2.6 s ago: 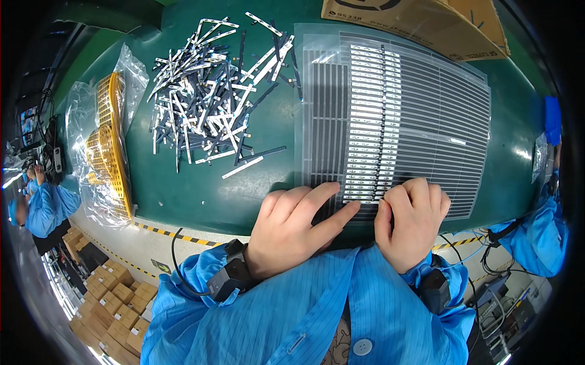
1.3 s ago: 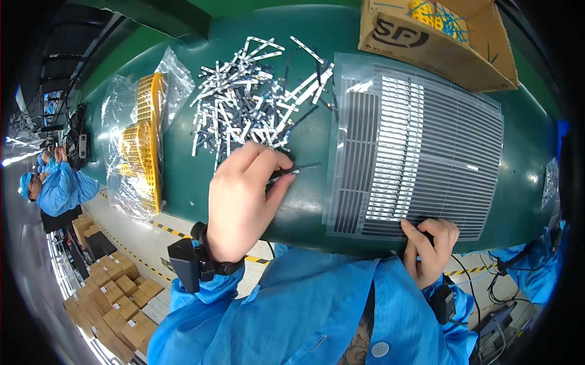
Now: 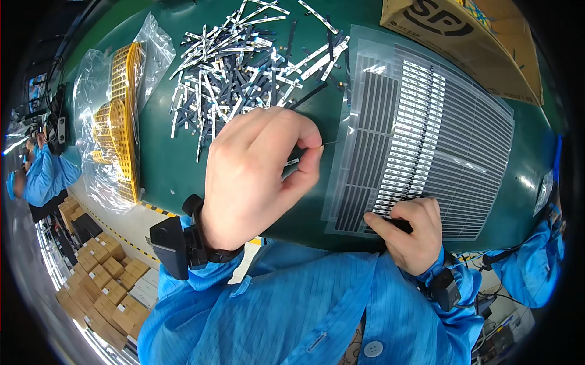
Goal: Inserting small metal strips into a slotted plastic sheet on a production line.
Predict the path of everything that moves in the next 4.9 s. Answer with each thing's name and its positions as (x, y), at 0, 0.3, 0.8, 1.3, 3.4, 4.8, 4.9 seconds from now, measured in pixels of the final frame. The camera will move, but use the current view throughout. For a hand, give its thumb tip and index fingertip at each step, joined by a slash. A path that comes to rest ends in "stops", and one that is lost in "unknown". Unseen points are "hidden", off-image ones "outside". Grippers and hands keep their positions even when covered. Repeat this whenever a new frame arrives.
thin black-and-white metal strip: (309, 153) (310, 153) (316, 151) (329, 147) (394, 223) (408, 226) (404, 224)
left hand: (299, 147)/(299, 146) (298, 149)/(299, 146) (301, 153)/(305, 150) (305, 155)/(308, 151) (381, 231)/(391, 223) (397, 221)/(417, 193) (398, 234)/(412, 213)
right hand: (387, 230)/(370, 216) (388, 231)/(371, 218) (386, 234)/(378, 222) (389, 230)/(375, 217) (408, 228)/(412, 215) (413, 227)/(425, 221) (412, 228)/(422, 222)

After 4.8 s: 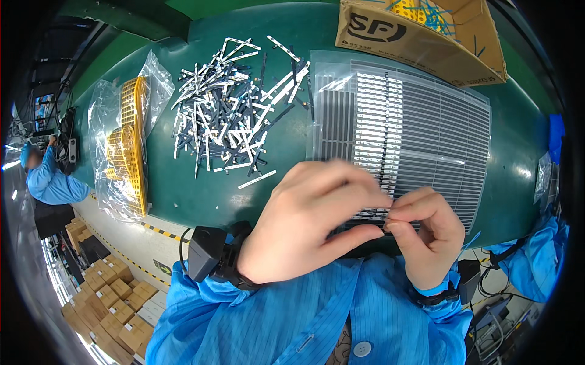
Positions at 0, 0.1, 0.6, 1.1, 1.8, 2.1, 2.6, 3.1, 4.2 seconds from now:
thin black-and-white metal strip: (384, 224) (380, 223) (378, 233) (375, 241) (372, 237) (371, 238) (370, 270) (242, 238) (352, 200)
thin blue backing film: hidden hidden hidden hidden hidden hidden (371, 242) (449, 124) (505, 56)
left hand: (364, 218)/(377, 189) (368, 230)/(377, 208) (364, 231)/(370, 226) (363, 238)/(367, 234) (356, 237)/(362, 231) (356, 240)/(361, 234) (359, 271)/(376, 257) (278, 251)/(257, 231) (348, 211)/(359, 153)
right hand: (384, 223)/(393, 216) (384, 225)/(391, 217) (393, 227)/(392, 224) (393, 233)/(388, 234) (395, 239)/(393, 234) (392, 241)/(391, 238) (383, 242)/(381, 240) (450, 128)/(453, 126) (518, 63)/(508, 59)

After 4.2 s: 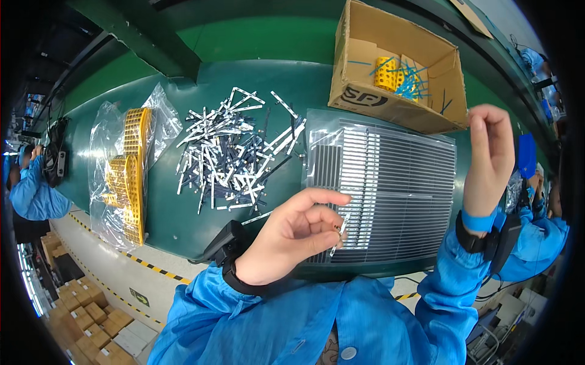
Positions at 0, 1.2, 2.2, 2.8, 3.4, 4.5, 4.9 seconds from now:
thin black-and-white metal strip: (339, 235) (350, 259) (349, 258) (348, 254) stops
left hand: (337, 243)/(345, 198) (317, 272)/(324, 265) unknown
right hand: (477, 115)/(469, 112) (368, 265)/(371, 262) (366, 264)/(370, 261) (365, 263)/(369, 260) (363, 260)/(368, 257) (363, 253)/(366, 250) (367, 252)/(371, 250)

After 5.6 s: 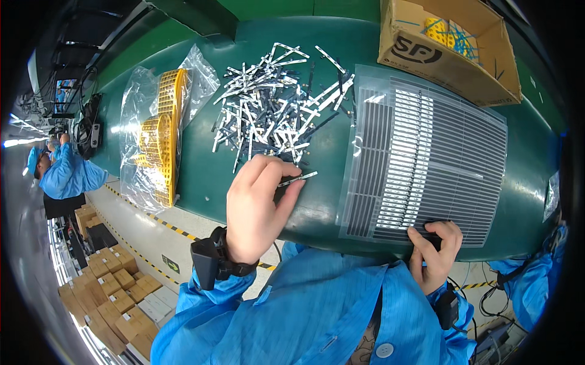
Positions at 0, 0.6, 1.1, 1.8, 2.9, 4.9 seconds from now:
thin black-and-white metal strip: (297, 179) (311, 185) (392, 242) (392, 249) (358, 245) (395, 241)
left hand: (293, 184)/(293, 173) (305, 183)/(307, 179) (383, 247)/(392, 237) (381, 250)/(389, 242) (357, 243)/(350, 242) (348, 240)/(361, 222)
right hand: (417, 251)/(412, 232) (427, 249)/(429, 232) (406, 245)/(407, 237) (402, 250)/(401, 248) (505, 53)/(507, 53) (413, 251)/(417, 248)

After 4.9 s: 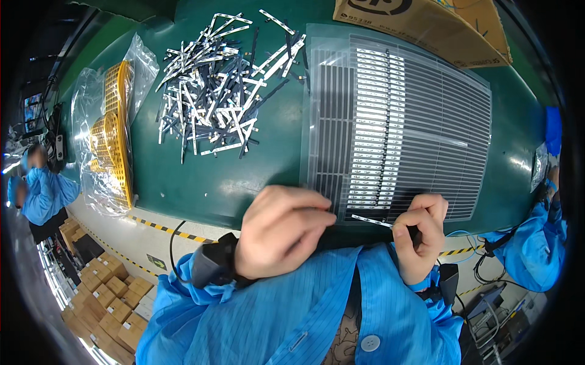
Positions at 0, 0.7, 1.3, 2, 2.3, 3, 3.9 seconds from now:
left hand: (316, 225)/(328, 205) (323, 234)/(343, 218) (324, 232)/(343, 217) (321, 234)/(343, 215) (322, 235)/(346, 214) (327, 230)/(354, 217) (323, 222)/(352, 209)
right hand: (393, 231)/(398, 227) (387, 227)/(393, 224) (387, 225)/(392, 222) (384, 223)/(390, 218) (383, 222)/(388, 217) (382, 218)/(389, 214) (398, 214)/(405, 216)

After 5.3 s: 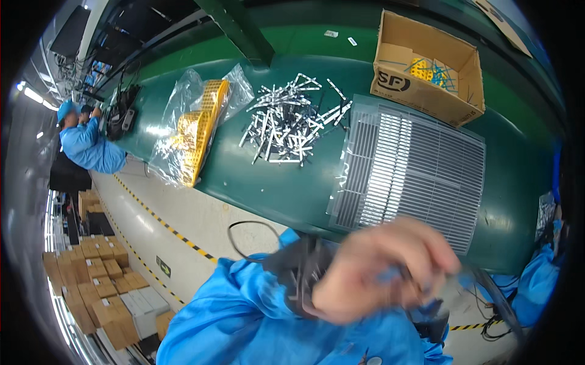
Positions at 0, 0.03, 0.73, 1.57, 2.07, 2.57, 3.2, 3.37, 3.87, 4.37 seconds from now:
dark-framed eyeglasses: (420, 278) (379, 242) (234, 193) (267, 189) (280, 258) (286, 270) (323, 275) (330, 274) (325, 287) hidden
left hand: (392, 300)/(417, 285) (376, 268)/(395, 257) (260, 215)/(257, 216) (287, 221)/(282, 195) (293, 282)/(299, 246) (322, 302)/(311, 255) (297, 266)/(300, 253) (305, 256)/(310, 245) (268, 300)/(230, 295) (213, 236)/(208, 242)
right hand: (399, 272)/(403, 251) (406, 271)/(408, 251) (435, 248)/(429, 243) (442, 245)/(434, 235) (373, 275)/(377, 266) (316, 283)/(326, 267) (352, 295)/(357, 282) (376, 290)/(379, 282) (451, 355)/(464, 309) (472, 333)/(505, 310)

